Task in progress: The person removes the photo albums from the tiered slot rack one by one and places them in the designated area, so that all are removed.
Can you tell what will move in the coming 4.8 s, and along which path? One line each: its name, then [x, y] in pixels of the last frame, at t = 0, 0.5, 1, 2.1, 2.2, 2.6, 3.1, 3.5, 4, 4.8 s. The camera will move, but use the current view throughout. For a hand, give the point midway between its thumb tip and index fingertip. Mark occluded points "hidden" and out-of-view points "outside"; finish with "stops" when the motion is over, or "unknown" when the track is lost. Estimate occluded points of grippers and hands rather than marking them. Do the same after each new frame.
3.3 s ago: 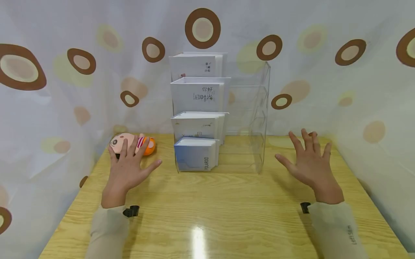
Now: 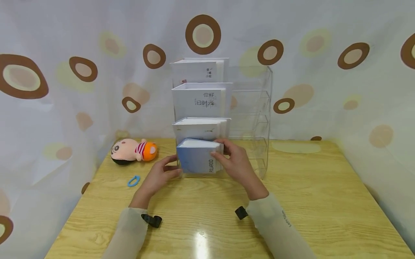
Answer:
blue Polaroid photo album: [198, 159] [202, 153] [202, 157] [198, 181] [197, 184] [196, 191] [196, 199] [191, 205] [186, 210] [185, 209]
right hand: [217, 148] [223, 144] [222, 145] [215, 166] [215, 168] [215, 172] [214, 176] [210, 182] [206, 188] [205, 187]

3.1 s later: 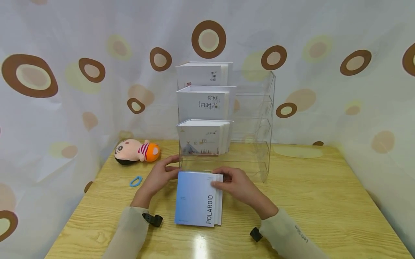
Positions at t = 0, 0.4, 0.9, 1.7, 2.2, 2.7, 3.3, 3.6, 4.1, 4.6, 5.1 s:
blue Polaroid photo album: [197, 200] [192, 206] [187, 212] stops
right hand: [216, 178] [212, 184] [208, 190] [207, 189] [207, 189] [208, 188] [209, 168] [214, 152] [222, 120] [223, 115] [223, 122]

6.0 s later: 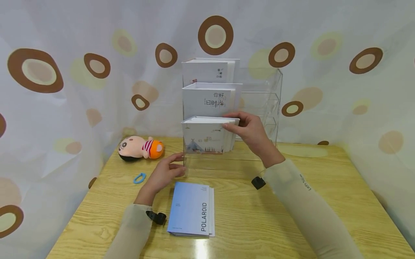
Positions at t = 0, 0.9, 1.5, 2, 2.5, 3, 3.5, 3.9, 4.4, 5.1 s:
white album with teepee illustration: [207, 137] [209, 135] [211, 132] [217, 140] [224, 160] [234, 176] [239, 189] [240, 197] [240, 203] [241, 206]
right hand: [228, 122] [228, 119] [231, 116] [236, 121] [240, 139] [248, 150] [255, 159] [255, 164] [255, 169] [254, 173]

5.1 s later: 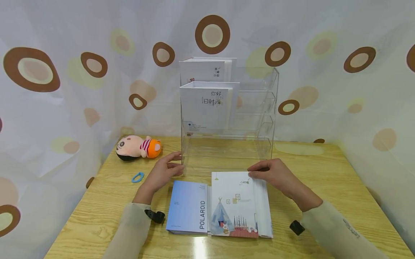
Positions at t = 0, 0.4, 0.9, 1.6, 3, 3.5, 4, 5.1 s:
right hand: [251, 171] [250, 172] [247, 176] [249, 179] [246, 181] [246, 181] [246, 176] [243, 152]

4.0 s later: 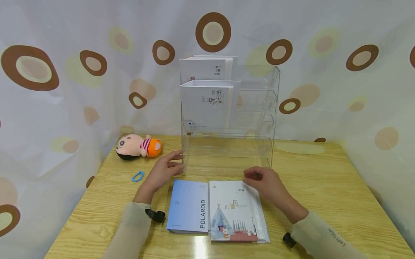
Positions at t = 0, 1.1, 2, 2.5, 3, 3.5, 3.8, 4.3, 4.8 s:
right hand: [247, 175] [244, 151] [241, 133] [240, 123] [239, 103] [236, 88] [233, 85] [227, 86] [226, 86]

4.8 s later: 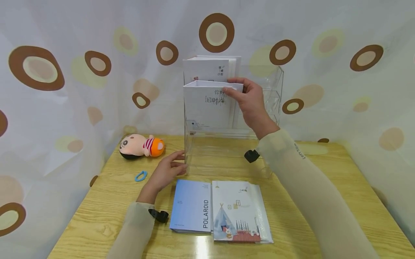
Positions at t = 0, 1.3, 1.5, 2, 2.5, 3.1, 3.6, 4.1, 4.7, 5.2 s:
white album with large Chinese title: [211, 106] [212, 103] [213, 103] [216, 101] [222, 99] [233, 106] [244, 119] [258, 137] [278, 160] [288, 181]
right hand: [229, 87] [232, 83] [234, 82] [236, 79] [244, 76] [255, 84] [267, 97] [281, 117] [299, 139] [307, 154]

